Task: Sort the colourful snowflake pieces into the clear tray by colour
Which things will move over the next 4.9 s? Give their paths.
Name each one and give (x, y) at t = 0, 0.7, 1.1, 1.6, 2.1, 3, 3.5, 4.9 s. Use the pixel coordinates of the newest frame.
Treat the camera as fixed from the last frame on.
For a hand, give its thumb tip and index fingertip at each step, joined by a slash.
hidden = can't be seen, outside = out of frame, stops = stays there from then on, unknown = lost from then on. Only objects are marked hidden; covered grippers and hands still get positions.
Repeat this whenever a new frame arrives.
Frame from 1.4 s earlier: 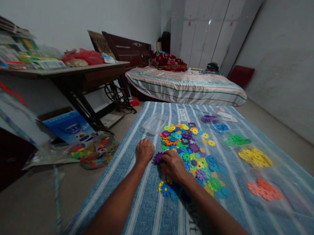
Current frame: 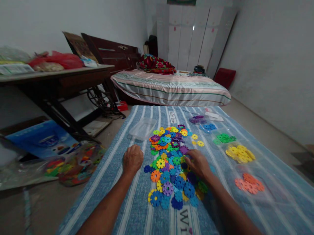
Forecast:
purple snowflake piece: (185, 155) (190, 177) (191, 177) (192, 177) (192, 177) (192, 176) hidden (193, 174)
left hand: (139, 151)/(140, 152) (142, 156)/(142, 153) (143, 157)/(143, 154) (138, 158)/(134, 155) (143, 159)/(141, 153) (142, 158)/(142, 154) stops
right hand: (185, 156)/(183, 155) (188, 183)/(189, 172) (190, 182)/(190, 173) stops

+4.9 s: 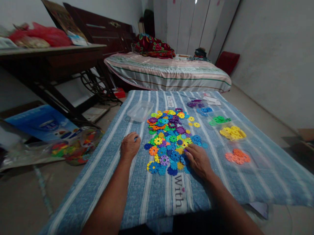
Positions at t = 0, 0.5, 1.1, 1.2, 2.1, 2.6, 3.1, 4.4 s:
purple snowflake piece: (186, 151) (186, 151) hidden hidden hidden hidden (169, 150) (160, 172)
right hand: (186, 153)/(183, 150) (185, 153)/(183, 150) (186, 153)/(183, 148) (185, 153)/(183, 148) (187, 152)/(183, 149) (175, 155)/(172, 151) (169, 157)/(167, 153) (171, 159)/(170, 160)

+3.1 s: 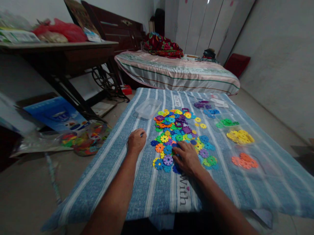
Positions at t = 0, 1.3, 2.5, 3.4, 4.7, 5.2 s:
purple snowflake piece: (175, 148) (165, 168) stops
right hand: (174, 155)/(172, 150) (177, 157)/(176, 158) (174, 142)/(174, 145) (173, 147)/(172, 150) (185, 158)/(184, 151) (189, 153)/(186, 151)

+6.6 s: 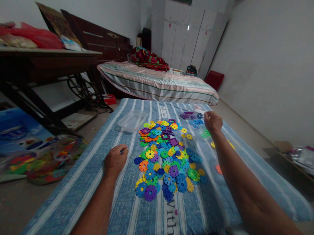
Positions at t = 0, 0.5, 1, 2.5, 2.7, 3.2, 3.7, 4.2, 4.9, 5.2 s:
right hand: (204, 115)/(203, 117) (191, 151)/(189, 151) (189, 155)/(188, 150) (195, 134)/(194, 139) (189, 151)/(188, 153) (183, 170)/(181, 166) (180, 188)/(181, 171) (183, 179)/(184, 172) (188, 169)/(189, 174) (188, 167)/(191, 172)

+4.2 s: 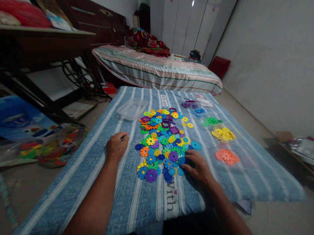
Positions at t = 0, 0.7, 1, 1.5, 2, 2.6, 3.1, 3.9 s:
blue snowflake piece: (182, 161) (185, 159) (185, 157) (195, 120) hidden hidden hidden hidden
blue snowflake piece: hidden hidden hidden hidden hidden (189, 155) (185, 158) (200, 107)
right hand: (182, 165)/(183, 159) (186, 156)/(187, 160) (187, 153)/(190, 159) (195, 115)/(197, 123) (190, 138)/(189, 140) (183, 159)/(183, 153) (185, 155)/(186, 156) (193, 119)/(191, 122)

